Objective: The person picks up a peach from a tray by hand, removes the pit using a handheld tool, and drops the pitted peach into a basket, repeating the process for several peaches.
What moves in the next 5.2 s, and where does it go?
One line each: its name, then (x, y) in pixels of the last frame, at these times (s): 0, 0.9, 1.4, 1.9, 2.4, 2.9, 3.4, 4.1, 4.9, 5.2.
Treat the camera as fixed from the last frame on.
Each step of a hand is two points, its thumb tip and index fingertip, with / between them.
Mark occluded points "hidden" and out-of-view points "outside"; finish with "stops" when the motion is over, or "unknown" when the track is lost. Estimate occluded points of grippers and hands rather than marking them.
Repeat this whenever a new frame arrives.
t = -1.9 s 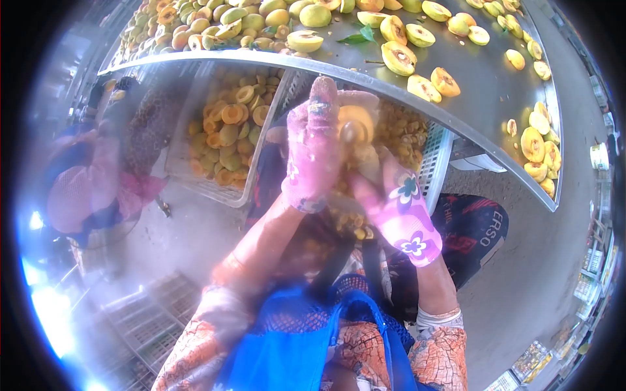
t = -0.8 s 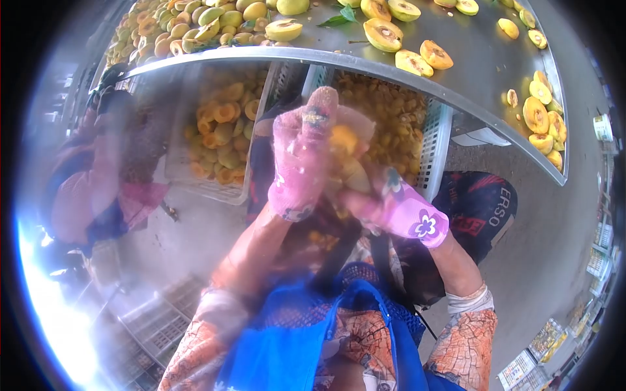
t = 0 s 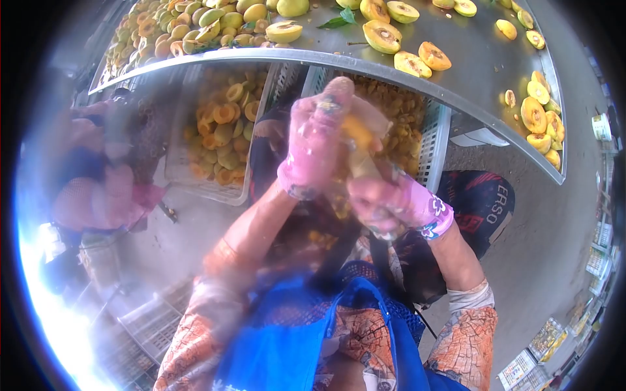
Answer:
pitting tool with wooden handle: (361, 162) (355, 139) (340, 147) (396, 171) (345, 172) (401, 108) (402, 126) (376, 153) (356, 153) (359, 163)
yellow peach half: (356, 131) (352, 107) (333, 112) (210, 84) hidden hidden hidden hidden hidden hidden
yellow peach half: (284, 32) (284, 32) (284, 32) (284, 32) (313, 23) (350, 96) (358, 102) (372, 115) (337, 120) hidden
left hand: (337, 84)/(375, 119) (333, 55)/(367, 99) (303, 69)/(349, 105) (204, 76)/(213, 80) (323, 25)/(310, 13) (318, 73)/(355, 71) (328, 79)/(357, 83) (353, 86)/(377, 97) (313, 79)/(351, 101) (203, 102)/(185, 98)
right hand: (355, 189)/(361, 201) (348, 154)/(352, 172) (333, 160)/(339, 181) (384, 177)/(394, 167) (347, 191)/(357, 170) (372, 117)/(392, 86) (378, 169)/(381, 137) (364, 199)/(370, 149) (372, 166)/(361, 190) (385, 199)/(390, 193)

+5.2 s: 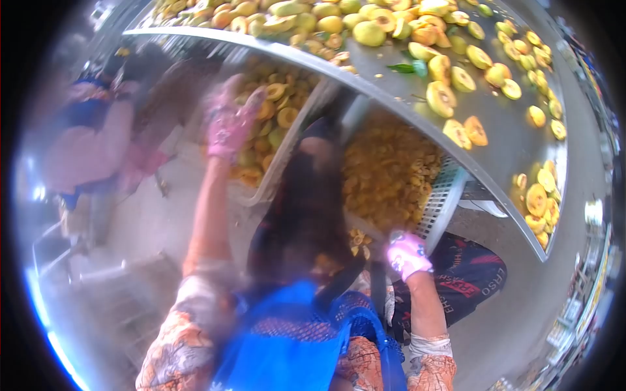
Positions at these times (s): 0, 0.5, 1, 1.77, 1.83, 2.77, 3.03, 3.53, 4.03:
pitting tool with wooden handle: (398, 210) (383, 213) (458, 181) (433, 190) (417, 192) (413, 209) (403, 216) (419, 215) (394, 202)
yellow peach half: (441, 99) (447, 98) (414, 155) (402, 161) (406, 161) (430, 186) (414, 190) (429, 191) (257, 103)
left hand: (256, 94)/(237, 82) (452, 112)/(457, 88) (415, 117)/(427, 124) (389, 117)/(415, 131) (391, 119)/(417, 135) (453, 148)/(447, 170) (440, 164)/(432, 168) (446, 152)/(443, 178) (259, 77)/(260, 73)
right hand: (390, 241)/(395, 236) (384, 229)/(394, 209) (426, 189)/(446, 171) (411, 214)/(418, 193) (398, 218)/(408, 193) (393, 237)/(393, 209) (388, 242)/(383, 218) (425, 231)/(411, 246) (391, 221)/(402, 214)

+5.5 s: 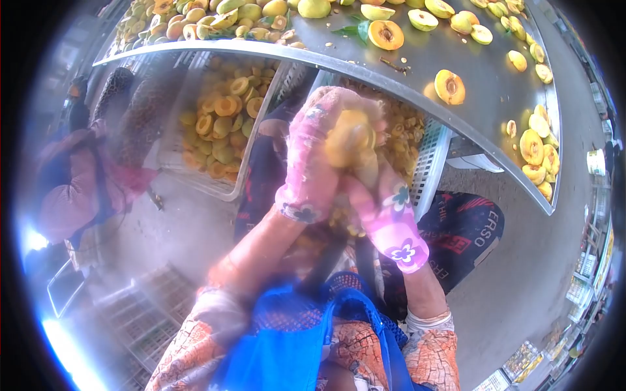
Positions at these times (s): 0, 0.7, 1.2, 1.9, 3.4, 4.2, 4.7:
pitting tool with wooden handle: (366, 162) (362, 180) (373, 175) (367, 166) (381, 161) (377, 189) (369, 185)
yellow peach half: (350, 137) (363, 147) (380, 144) (211, 94) hidden hidden hidden
orange-yellow peach half: (449, 87) (449, 87) (449, 87) (449, 87) (392, 129) (392, 160) (370, 149)
left hand: (338, 97)/(366, 105) (341, 116)/(367, 128) (393, 112)/(389, 134) (197, 74)/(200, 68) (369, 90)/(387, 105) (396, 119)/(400, 149) (370, 101)/(389, 154)
right hand: (354, 201)/(342, 167) (350, 209)/(345, 183) (381, 189)/(374, 215) (380, 189)/(379, 169) (371, 197)/(364, 165) (364, 216)/(348, 197) (383, 201)/(373, 229)

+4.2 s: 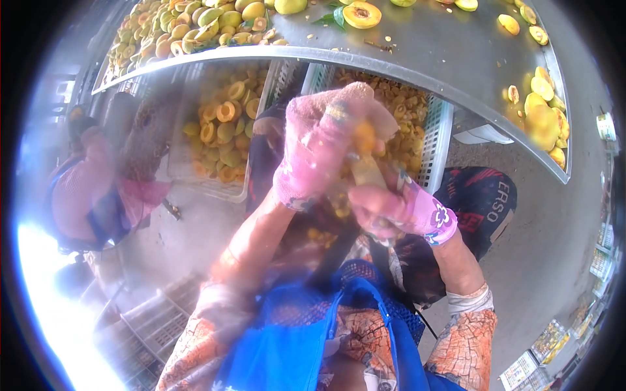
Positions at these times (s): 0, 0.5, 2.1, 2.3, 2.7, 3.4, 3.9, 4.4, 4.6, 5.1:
pitting tool with wooden handle: (367, 171) (354, 167) (371, 133) (379, 174) (375, 162) (361, 124) (367, 123) (367, 144) (354, 156) (363, 148)
orange-yellow peach half: (364, 137) (343, 128) (191, 119) hidden hidden hidden hidden hidden hidden hidden
orange-yellow peach half: (362, 15) (362, 15) (362, 15) (362, 15) outside (302, 79) (339, 89) (335, 103) (338, 124) (369, 116)
left hand: (360, 93)/(382, 126) (330, 80)/(369, 132) (198, 98)/(203, 100) (203, 82)/(182, 73) (379, 15)/outside (253, 45)/(298, 38) (297, 53)/(338, 58) (326, 83)/(349, 71) (315, 84)/(355, 105) (390, 72)/(385, 118)
right hand: (354, 201)/(340, 183) (370, 183)/(364, 213) (357, 163)/(349, 173) (365, 183)/(371, 172) (363, 183)/(362, 168) (349, 162)/(352, 129) (364, 178)/(340, 148) (361, 194)/(348, 159) (344, 203)/(339, 187) (356, 168)/(358, 188)

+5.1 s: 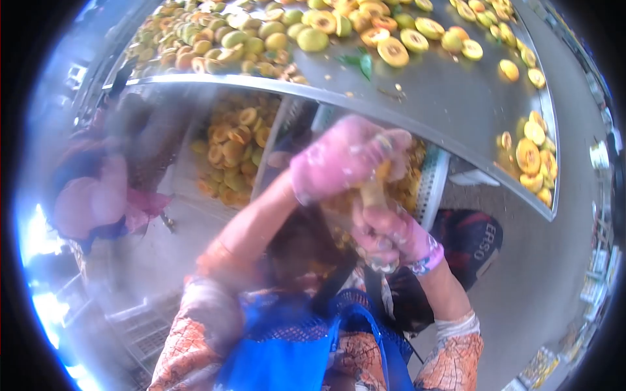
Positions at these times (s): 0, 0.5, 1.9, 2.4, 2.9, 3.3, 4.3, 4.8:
pitting tool with wooden handle: (373, 194) (367, 195) (349, 201) (466, 29) (439, 32) (496, 55) (380, 179) (368, 174)
orange-yellow peach half: (381, 168) (368, 174) hidden hidden hidden hidden hidden hidden
orange-yellow peach half: hidden hidden (300, 79) (300, 79) (300, 79) outside (351, 140) (358, 152)
left hand: (406, 137)/(394, 169) (389, 140)/(385, 177) (292, 56)/(281, 51) (253, 20)/(251, 13) (354, 37)/(340, 24) outside (324, 109)/(361, 121) (335, 114)/(368, 129)
right hand: (366, 211)/(365, 227) (377, 202)/(369, 228) (344, 215)/(362, 196) (456, 38)/(477, 32) (434, 37)/(445, 28) (481, 70)/(483, 74) (366, 208)/(372, 189) (356, 197)/(371, 164)

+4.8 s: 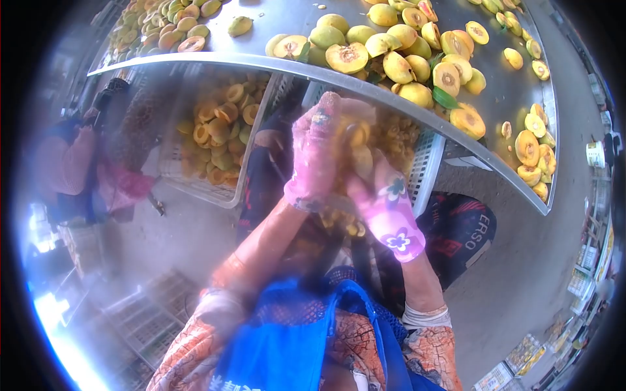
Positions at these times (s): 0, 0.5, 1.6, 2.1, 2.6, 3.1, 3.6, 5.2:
pitting tool with wooden handle: (362, 158) (356, 170) (372, 180) (349, 189) (377, 159) (375, 175) (370, 175) (365, 175)
orange-yellow peach half: (352, 135) (347, 142) (215, 104) hidden hidden hidden hidden hidden
yellow peach half: (346, 57) (346, 57) (346, 57) (345, 51) (325, 99) (357, 152) (360, 146) (292, 115)
left hand: (328, 97)/(364, 112) (314, 93)/(364, 115) (209, 103)/(199, 93) (355, 64)/(357, 30) (294, 64)/(332, 63) (348, 122)/(384, 122) (352, 118)/(383, 128) (231, 84)/(267, 92)
right hand: (349, 182)/(366, 148) (348, 198)/(347, 168) (384, 200)/(385, 191) (349, 204)/(357, 190) (353, 182)/(354, 166) (359, 199)/(369, 162) (355, 199)/(360, 165) (365, 188)/(374, 178)

